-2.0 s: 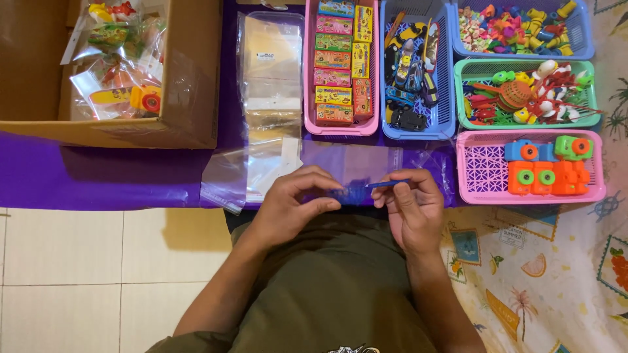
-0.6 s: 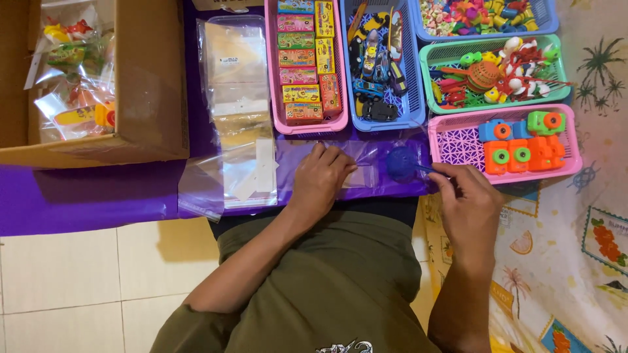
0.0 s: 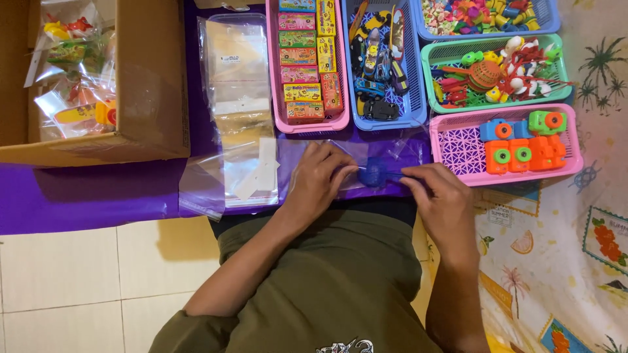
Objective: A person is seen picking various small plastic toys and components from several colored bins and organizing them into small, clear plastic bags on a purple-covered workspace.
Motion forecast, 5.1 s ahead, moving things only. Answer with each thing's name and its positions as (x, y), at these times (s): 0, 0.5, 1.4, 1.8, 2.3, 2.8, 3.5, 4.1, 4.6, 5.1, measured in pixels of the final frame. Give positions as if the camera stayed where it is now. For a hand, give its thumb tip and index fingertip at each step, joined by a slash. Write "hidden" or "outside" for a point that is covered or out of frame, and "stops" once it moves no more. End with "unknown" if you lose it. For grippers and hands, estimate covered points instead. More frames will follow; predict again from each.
blue round-headed toy with handle: (377, 175) (359, 172) (353, 176) (357, 172) (354, 173) (352, 167) (327, 174) (318, 175) (319, 173) (324, 172)
left hand: (357, 166)/(354, 166) (353, 168)/(350, 169) (355, 174)/(351, 172) (356, 173)/(352, 171) (360, 175)/(356, 166) (348, 222)/(349, 191) (361, 188)/(362, 169) (330, 173)/(328, 145) (345, 186)/(355, 156) (358, 206)/(372, 192)
right hand: (402, 178)/(400, 171) (385, 177)/(383, 170) (380, 178)/(374, 173) (379, 175)/(385, 174) (380, 174)/(387, 170) (382, 174)/(392, 171) (359, 190)/(364, 197) (347, 197)/(350, 201) (357, 203)/(359, 198) (352, 201)/(361, 192)

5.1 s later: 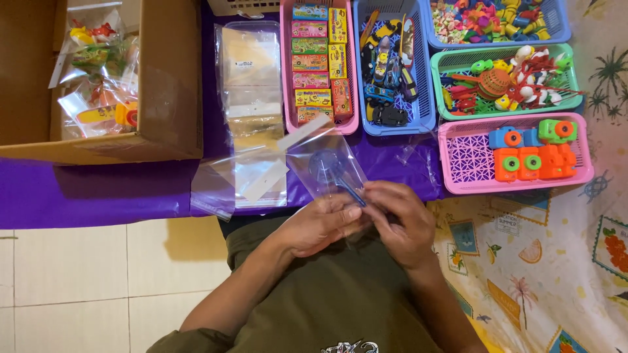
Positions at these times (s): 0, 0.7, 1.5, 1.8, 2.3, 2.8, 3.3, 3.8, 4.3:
clear plastic bag with white header: (329, 175) (328, 180) (328, 173) (328, 172) (328, 183) (328, 180) (325, 181) (333, 180) (341, 181)
left hand: (364, 208)/(378, 195) (321, 159)/(331, 134) (331, 181)/(342, 152) (343, 192)/(347, 153) (310, 171)/(313, 139) (309, 168)/(315, 141) (311, 171)/(315, 142) (303, 171)/(298, 146) (301, 187)/(297, 162)
right hand: (358, 202)/(368, 194) (358, 215)/(349, 214) (352, 205)/(368, 185) (354, 202)/(378, 172) (356, 205)/(367, 190) (356, 204)/(365, 191) (353, 204)/(359, 195) (374, 192)/(376, 186) (396, 166)/(400, 153)

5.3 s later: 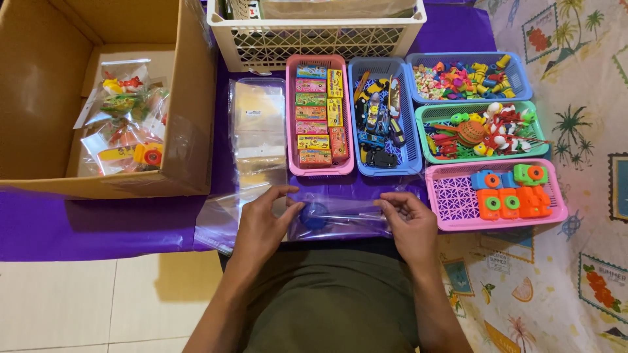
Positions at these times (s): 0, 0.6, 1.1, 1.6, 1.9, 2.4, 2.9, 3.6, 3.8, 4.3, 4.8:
left hand: (301, 208)/(300, 191) (321, 213)/(325, 201) (322, 212)/(330, 199) (325, 212)/(328, 194) (326, 213)/(328, 196) (328, 209)/(335, 194) (332, 210)/(339, 193) stops
right hand: (382, 203)/(382, 195) (377, 205)/(371, 198) (392, 208)/(386, 201) (486, 142)/(482, 136) (507, 137)/(506, 132) (515, 146)/(509, 137) (531, 140)/(523, 131) (454, 142)/(444, 140) (467, 143)/(448, 145) (432, 143)/(432, 138) (430, 143)/(434, 135)

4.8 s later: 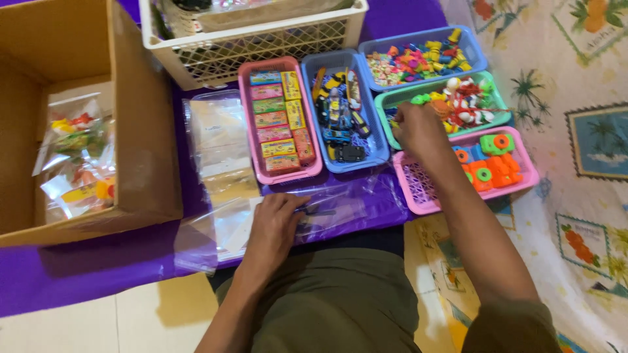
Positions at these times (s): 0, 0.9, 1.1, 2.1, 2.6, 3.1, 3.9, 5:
small yellow toy: (394, 125) (394, 124) (398, 120) (305, 205) (306, 209) (302, 214) (302, 219) (305, 219)
left hand: (300, 214)/(310, 200) (301, 212)/(307, 198) (301, 212)/(306, 198) (302, 208)/(297, 192) (288, 205)/(275, 172) (303, 216)/(301, 207) (296, 218)/(293, 214) (298, 220)/(295, 216)
right hand: (395, 129)/(398, 121) (395, 130)/(393, 124) (396, 127)/(396, 116) (303, 211)/(301, 197) (303, 211)/(304, 201) (301, 217)/(301, 205) (297, 220)/(298, 212) (302, 220)/(302, 214)

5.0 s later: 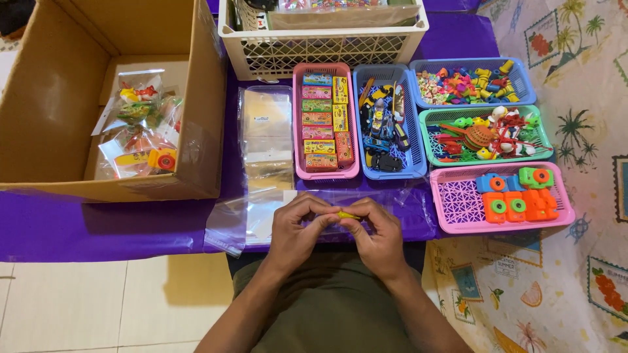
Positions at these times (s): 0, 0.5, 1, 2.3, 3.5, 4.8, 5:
small yellow toy: (347, 215) (361, 194) (400, 203) (364, 209) stops
left hand: (339, 215)/(337, 210) (321, 202)/(315, 176) (304, 208)/(323, 184) (346, 220)/(346, 206) (341, 220)/(338, 216) stops
right hand: (342, 216)/(342, 210) (369, 199)/(369, 194) (409, 210)/(409, 205) (359, 217)/(361, 213) (353, 220)/(353, 216) (347, 225)/(344, 221) (347, 222)/(344, 218)

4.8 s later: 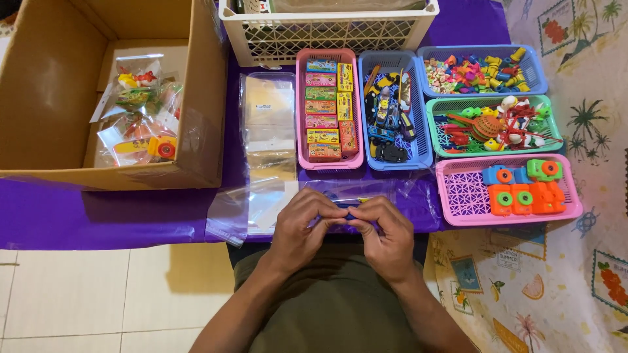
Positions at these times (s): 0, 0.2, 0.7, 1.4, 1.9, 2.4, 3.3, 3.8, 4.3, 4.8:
small dark blue toy: (349, 216) (350, 214) (394, 194) (371, 195) (363, 191) (363, 191) (363, 191) (363, 191) hidden hidden
thin green stick toy: hidden hidden hidden hidden hidden (501, 130) (362, 191) (368, 195) (358, 202) (365, 198)
left hand: (344, 216)/(344, 214) (345, 215)/(345, 211) (332, 208)/(330, 190) (328, 208)/(330, 195) (327, 206)/(334, 196) (333, 202)/(333, 194) (353, 190)/(353, 182) (348, 193)/(349, 188) (354, 202)/(354, 200) (352, 199)/(352, 195)
right hand: (351, 217)/(348, 212) (350, 213)/(348, 209) (403, 201)/(403, 195) (372, 200)/(374, 196) (471, 145)/(456, 137) (494, 120)/(490, 119) (380, 194)/(380, 191) (380, 191)/(378, 192) (366, 198)/(365, 199) (384, 193)/(381, 189)

